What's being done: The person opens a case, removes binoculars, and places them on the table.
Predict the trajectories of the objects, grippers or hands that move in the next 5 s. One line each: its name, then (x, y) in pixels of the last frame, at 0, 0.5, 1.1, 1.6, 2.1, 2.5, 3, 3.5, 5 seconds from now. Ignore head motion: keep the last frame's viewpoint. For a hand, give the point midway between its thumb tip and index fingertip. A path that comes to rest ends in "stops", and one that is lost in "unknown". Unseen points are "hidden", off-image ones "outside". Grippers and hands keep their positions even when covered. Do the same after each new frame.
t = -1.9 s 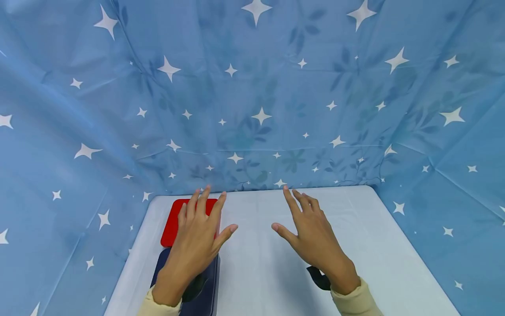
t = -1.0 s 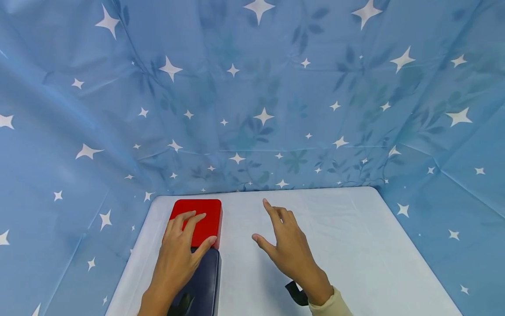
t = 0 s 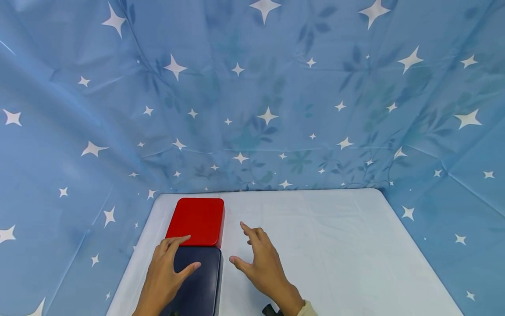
navy blue tin lid: (189, 282) (189, 282) (189, 282) (189, 282) (186, 281) (185, 280) (194, 276) (204, 274) (242, 277)
left hand: (197, 252) (188, 263) (176, 270) (175, 277) (174, 281) (173, 280) (179, 278) (190, 275) (226, 275)
right hand: (238, 241) (232, 250) (223, 263) (219, 274) (218, 276) (218, 276) (225, 272) (236, 270) (274, 275)

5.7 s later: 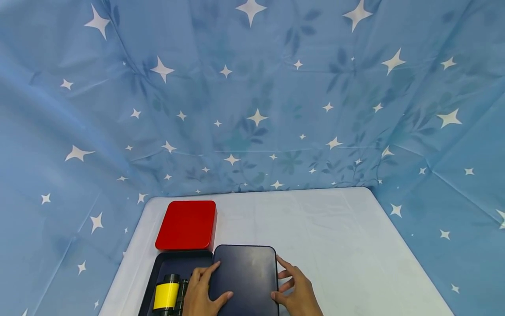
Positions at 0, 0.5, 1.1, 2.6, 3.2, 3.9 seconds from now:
navy blue tin lid: (244, 280) (250, 280) (259, 281) (267, 283) stops
left hand: (229, 280) (234, 281) (243, 282) (252, 284) (253, 287) (254, 282)
right hand: (277, 277) (283, 277) (291, 279) (298, 285) (298, 285) (285, 273)

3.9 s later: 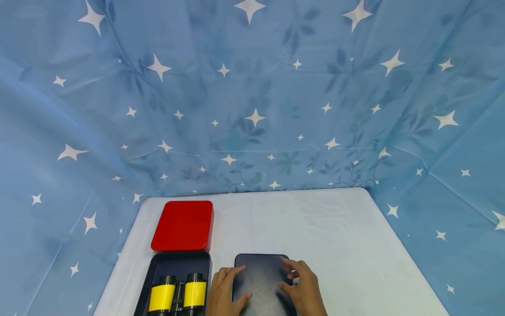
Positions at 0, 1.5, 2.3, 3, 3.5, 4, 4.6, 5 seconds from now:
left hand: (251, 283) (194, 280) (180, 287) (172, 292) (172, 295) (168, 296) (168, 296) (165, 291)
right hand: (283, 274) (226, 269) (201, 281) (187, 290) (189, 295) (192, 291) (192, 288) (191, 283)

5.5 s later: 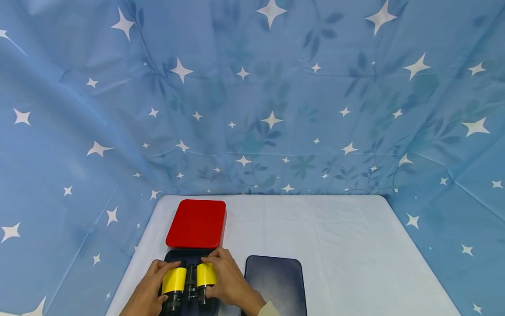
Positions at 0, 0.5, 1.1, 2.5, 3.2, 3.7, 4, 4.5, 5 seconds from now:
yellow and black binoculars: (191, 280) (197, 279) (213, 276) (251, 276) (270, 280) (288, 282) (298, 285) (311, 287) (322, 288)
left hand: (180, 284) (185, 282) (200, 279) (238, 276) (258, 278) (277, 278) (287, 281) (301, 283) (312, 284)
right hand: (206, 277) (214, 274) (230, 272) (270, 272) (289, 276) (308, 280) (318, 284) (332, 288) (343, 290)

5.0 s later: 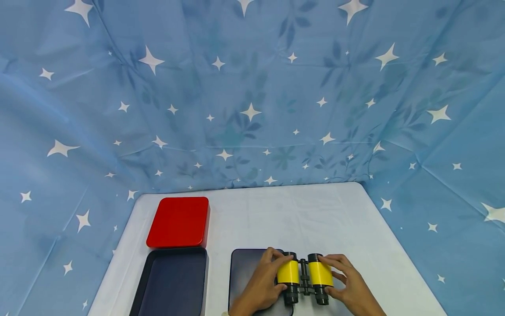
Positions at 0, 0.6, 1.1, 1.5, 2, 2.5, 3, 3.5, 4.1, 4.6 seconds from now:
yellow and black binoculars: (305, 276) (315, 276) (319, 277) stops
left hand: (296, 272) (306, 273) (311, 275) (313, 274) (314, 274) (311, 265) (292, 252) (270, 242) (250, 235) (231, 229)
right hand: (325, 275) (335, 276) (340, 277) (342, 278) (344, 278) (334, 265) (317, 247) (298, 236) (273, 226) (251, 225)

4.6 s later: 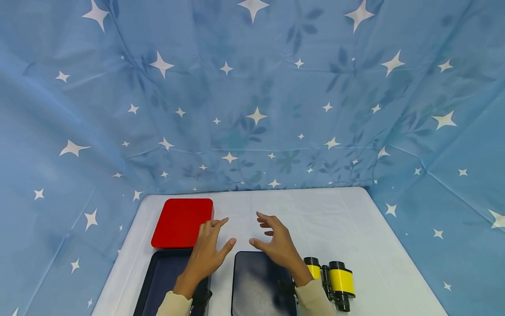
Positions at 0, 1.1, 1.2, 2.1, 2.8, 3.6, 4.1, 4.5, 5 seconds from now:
red tin lid: (183, 222) (183, 222) (183, 222) (183, 222) (184, 223) (184, 220) (185, 219) (186, 216) (200, 211)
left hand: (236, 231) (204, 227) (200, 226) (174, 222) (172, 224) (169, 222) (170, 220) (171, 215) (186, 211)
right hand: (256, 227) (220, 229) (218, 228) (208, 223) (207, 223) (207, 220) (208, 217) (211, 215) (226, 212)

